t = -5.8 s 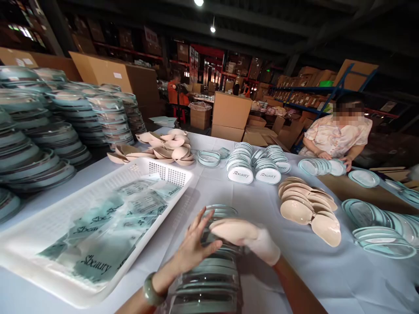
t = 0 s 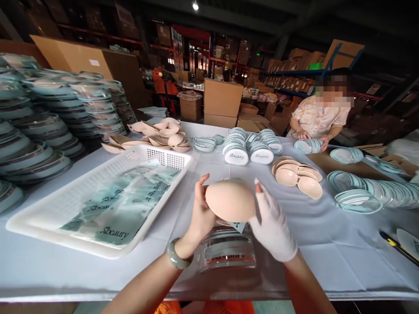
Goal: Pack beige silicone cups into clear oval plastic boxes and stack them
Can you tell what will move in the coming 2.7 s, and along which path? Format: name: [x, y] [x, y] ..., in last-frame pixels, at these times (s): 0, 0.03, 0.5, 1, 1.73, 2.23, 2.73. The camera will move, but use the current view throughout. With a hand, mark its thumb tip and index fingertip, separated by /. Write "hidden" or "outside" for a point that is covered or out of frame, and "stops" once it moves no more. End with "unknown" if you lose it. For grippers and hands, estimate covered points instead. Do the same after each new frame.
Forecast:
beige silicone cup pair: [230, 201] [227, 200] [279, 216] [266, 228] [233, 250] hidden hidden
small teal printed sachet: [239, 227] [235, 227] [256, 210] [245, 222] hidden hidden hidden
left hand: [229, 199]/[211, 178] [229, 199]/[212, 178] [224, 273]/[223, 254] [218, 251]/[222, 242] [229, 273]/[219, 234] [216, 265]/[215, 230] [222, 261]/[217, 226]
right hand: [246, 209]/[245, 191] [243, 215]/[241, 197] [269, 226]/[274, 218] [261, 236]/[268, 225] [247, 249]/[245, 251] [250, 236]/[248, 243] [250, 204]/[246, 202]

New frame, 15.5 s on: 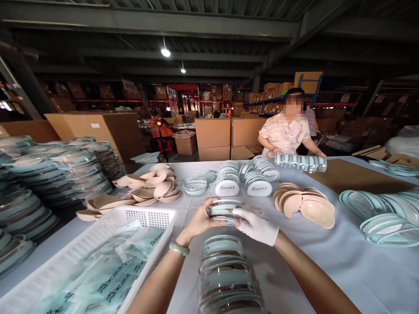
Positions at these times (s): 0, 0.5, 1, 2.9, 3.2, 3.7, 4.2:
clear oval plastic box: [225, 211] outside outside [221, 206] [198, 215] [83, 257] hidden
stack of clear oval plastic boxes: [226, 275] [226, 275] [226, 275] [226, 275] [226, 275] outside hidden
left hand: [228, 223]/[222, 202] [158, 289]/[184, 275] outside [207, 280]/[189, 219] unknown
right hand: [234, 222]/[231, 214] outside/[248, 290] outside [225, 211]/[227, 189] unknown

